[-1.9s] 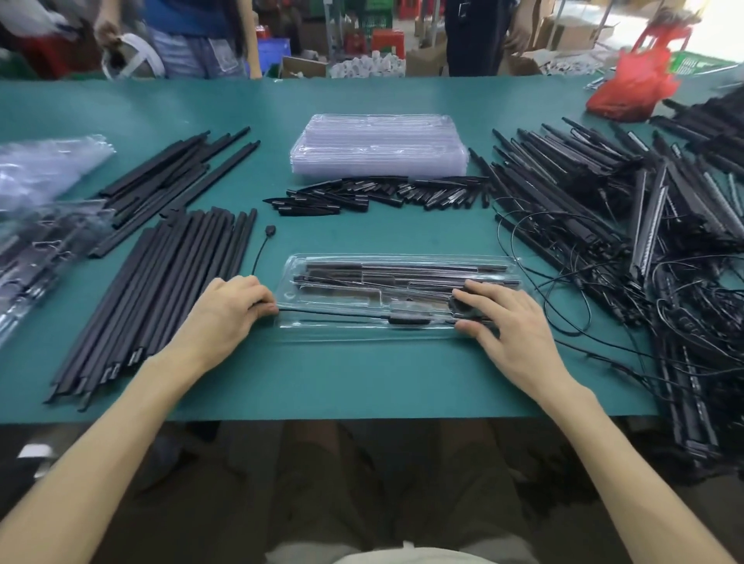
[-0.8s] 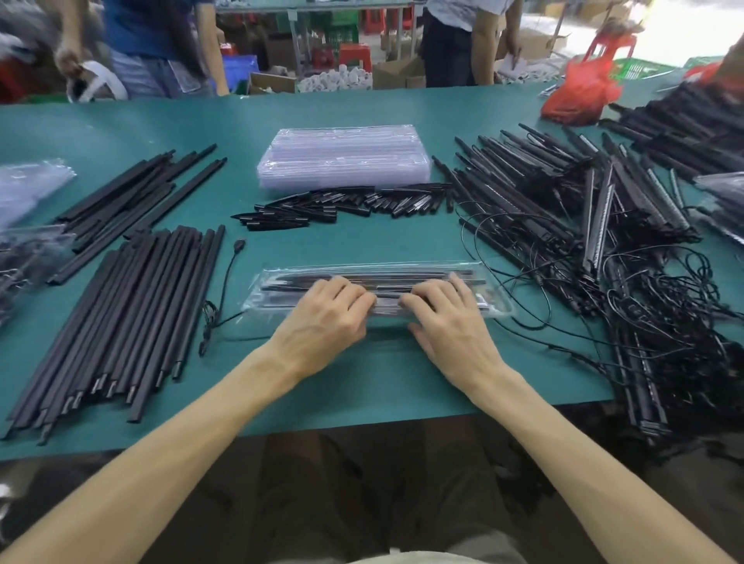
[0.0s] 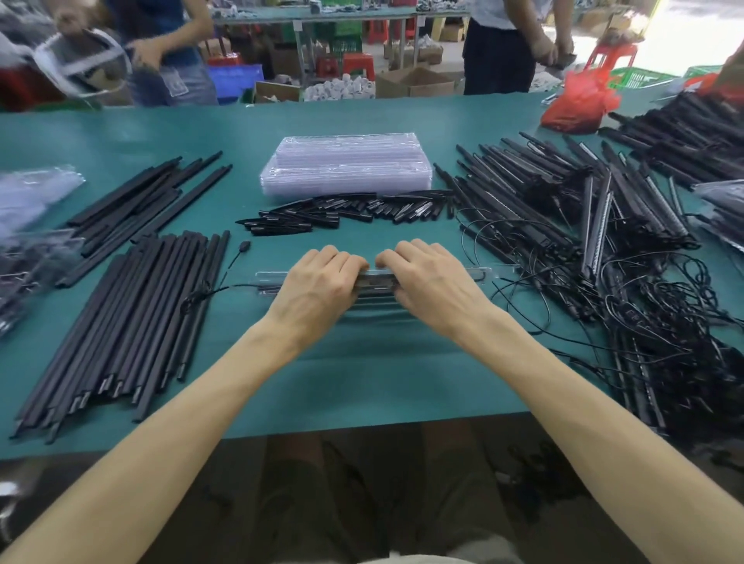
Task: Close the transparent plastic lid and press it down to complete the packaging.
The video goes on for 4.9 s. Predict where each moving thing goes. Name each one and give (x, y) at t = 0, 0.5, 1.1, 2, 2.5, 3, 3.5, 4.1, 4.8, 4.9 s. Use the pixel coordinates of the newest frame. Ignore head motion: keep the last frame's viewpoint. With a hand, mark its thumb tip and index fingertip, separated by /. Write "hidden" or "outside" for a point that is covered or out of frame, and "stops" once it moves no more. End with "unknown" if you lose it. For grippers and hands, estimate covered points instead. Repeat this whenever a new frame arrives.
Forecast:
clear clamshell package with black rods and cable: (378, 287) (372, 291) (373, 292) (371, 294) (395, 299) (377, 290) (369, 292) (366, 330) (271, 146) (249, 107)
left hand: (349, 280)/(354, 268) (347, 304)/(347, 291) (350, 305)/(345, 289) (348, 303)/(346, 290) (280, 324)/(313, 294) (239, 273)/(277, 255) (228, 241)/(252, 206) (262, 257)/(236, 228) (276, 272)/(266, 261) (275, 270)/(266, 261)
right hand: (401, 276)/(388, 265) (386, 282)/(387, 277) (383, 293)/(389, 282) (386, 299)/(391, 288) (433, 319)/(415, 305) (431, 288)/(440, 260) (418, 286)/(440, 298) (438, 351)/(422, 364) (309, 171)/(308, 183) (284, 139)/(279, 150)

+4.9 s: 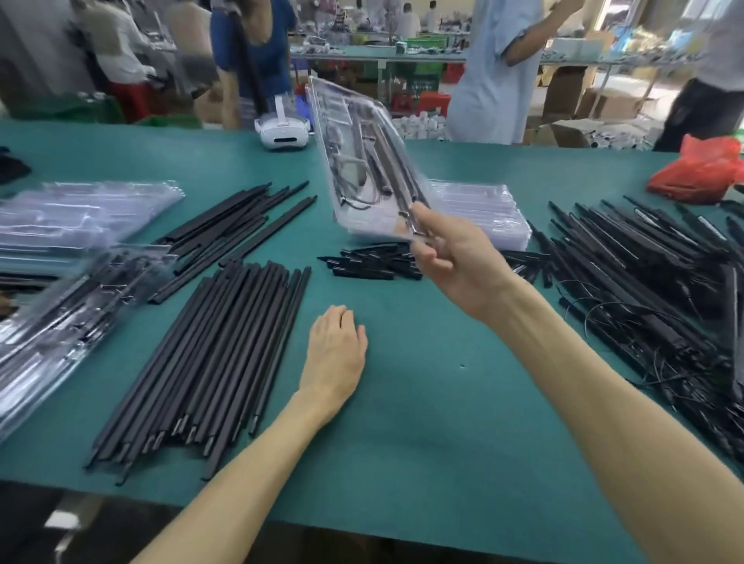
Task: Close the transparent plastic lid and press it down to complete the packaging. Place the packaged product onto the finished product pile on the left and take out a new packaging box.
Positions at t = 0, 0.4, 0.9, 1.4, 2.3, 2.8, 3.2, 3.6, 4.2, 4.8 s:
clear clamshell package with black rods and cable: (366, 163) (321, 177) (307, 213) stops
right hand: (409, 207)/(405, 220) (330, 205)/(328, 216) (305, 255)/(312, 254) (432, 237)/(434, 222) (458, 220)/(459, 221) (461, 227)/(461, 225) (463, 226)/(462, 226) (468, 219)/(463, 224) (488, 208)/(472, 201) (488, 219)/(469, 213)

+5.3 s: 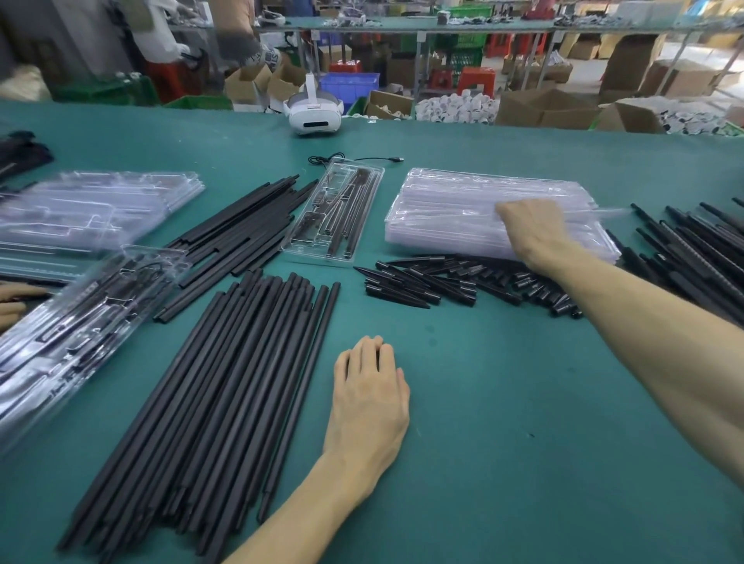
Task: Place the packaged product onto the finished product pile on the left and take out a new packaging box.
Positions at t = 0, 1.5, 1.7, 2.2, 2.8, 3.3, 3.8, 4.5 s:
empty clear plastic clamshell box: (506, 212) (537, 440) (529, 440) (529, 439) (529, 451) (519, 446) (523, 445) (529, 444)
empty clear plastic clamshell box: (506, 214) (537, 443) (529, 444) (528, 443) (528, 454) (518, 449) (522, 448) (528, 447)
left hand: (394, 370)/(386, 357) (413, 424)/(437, 430) (551, 547)/(528, 505) (544, 535)/(516, 516) (543, 544)/(522, 529) (542, 533)/(514, 514) (531, 533)/(524, 528) (528, 534)/(528, 534)
right hand: (529, 221)/(512, 222) (588, 551)/(550, 481) (574, 547)/(549, 486) (572, 533)/(547, 487) (574, 536)/(547, 494) (568, 534)/(548, 493) (580, 542)/(554, 506) (569, 540)/(549, 509)

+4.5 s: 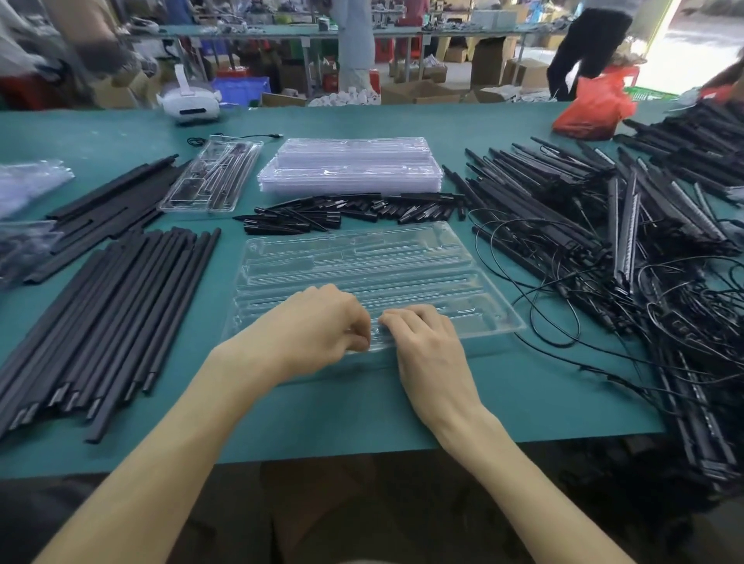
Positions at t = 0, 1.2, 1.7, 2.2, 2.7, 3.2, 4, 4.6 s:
empty clear plastic clamshell box: (365, 284) (367, 274) (366, 267) (362, 268) (359, 267) (363, 267) stops
empty clear plastic clamshell box: (365, 286) (367, 277) (366, 269) (362, 271) (359, 269) (363, 269) stops
left hand: (367, 338)/(370, 342) (358, 317)/(361, 318) (355, 300)/(354, 302) (382, 301)/(377, 302) (380, 300)/(374, 301) (378, 307)/(378, 308) (383, 311)/(381, 310) (360, 306)/(374, 313)
right hand: (408, 349)/(390, 330) (380, 311)/(369, 339) (390, 299)/(375, 322) (392, 301)/(376, 326) (388, 300)/(374, 324) (389, 303)/(374, 327) (388, 307)/(373, 328) (389, 311)/(374, 329)

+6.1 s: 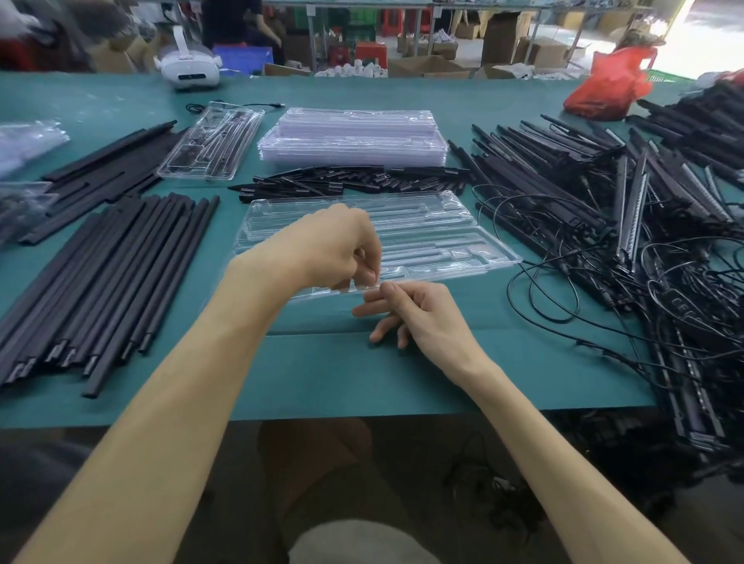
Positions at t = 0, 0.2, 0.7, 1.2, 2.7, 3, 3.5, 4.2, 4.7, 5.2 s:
empty clear plastic clamshell box: (364, 242) (364, 240) (357, 240) (352, 246) (357, 248) (364, 248) (363, 234) (376, 154) (371, 89) (343, 111)
empty clear plastic clamshell box: (364, 244) (364, 242) (358, 242) (354, 248) (370, 257) (367, 252) (367, 239) (396, 221) (396, 211) (387, 232)
left hand: (358, 275)/(367, 281) (357, 272)/(366, 280) (430, 261)/(422, 263) (492, 269)/(486, 267) (480, 210)/(481, 216) (488, 283)/(465, 252) (385, 278)/(380, 253) (318, 201)/(343, 165) (291, 172)/(308, 160) (285, 177)/(304, 152)
right hand: (385, 280)/(368, 297) (383, 277)/(367, 296) (382, 272)/(366, 294) (402, 296)/(395, 312) (397, 284)/(380, 318) (412, 297)/(391, 307) (403, 275)/(380, 294) (411, 270)/(391, 282) (417, 277)/(399, 273) (429, 271)/(408, 269)

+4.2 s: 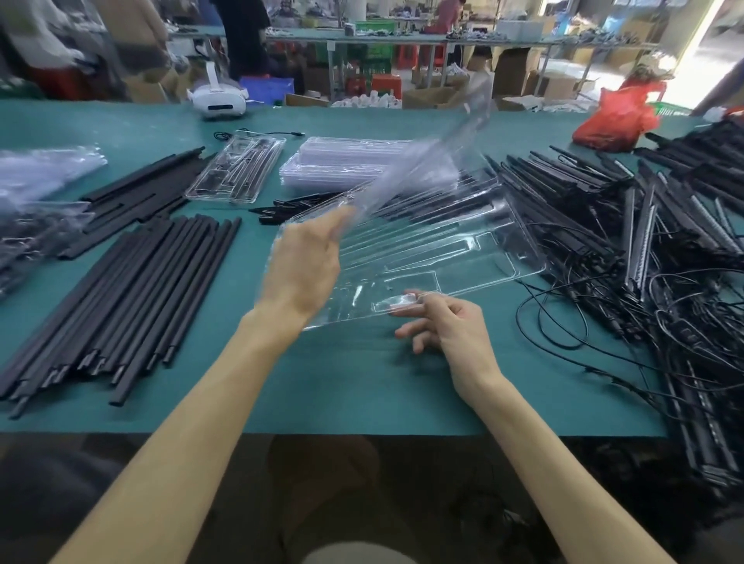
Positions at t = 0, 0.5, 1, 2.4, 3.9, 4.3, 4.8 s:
empty clear plastic clamshell box: (389, 184) (387, 126) (361, 146) (363, 266) (362, 276) stops
empty clear plastic clamshell box: (407, 247) (407, 237) (398, 256) (571, 98) (392, 91) (355, 148) (355, 148)
left hand: (334, 226)/(358, 193) (310, 199)/(326, 188) (305, 204)/(323, 181) (329, 313)/(350, 293) (386, 325)/(362, 279) stops
right hand: (420, 293)/(401, 304) (426, 300)/(409, 295) (438, 294)/(417, 292) (606, 206)/(596, 186) (414, 143)/(399, 156) (368, 232)/(362, 235) (379, 292)/(373, 284)

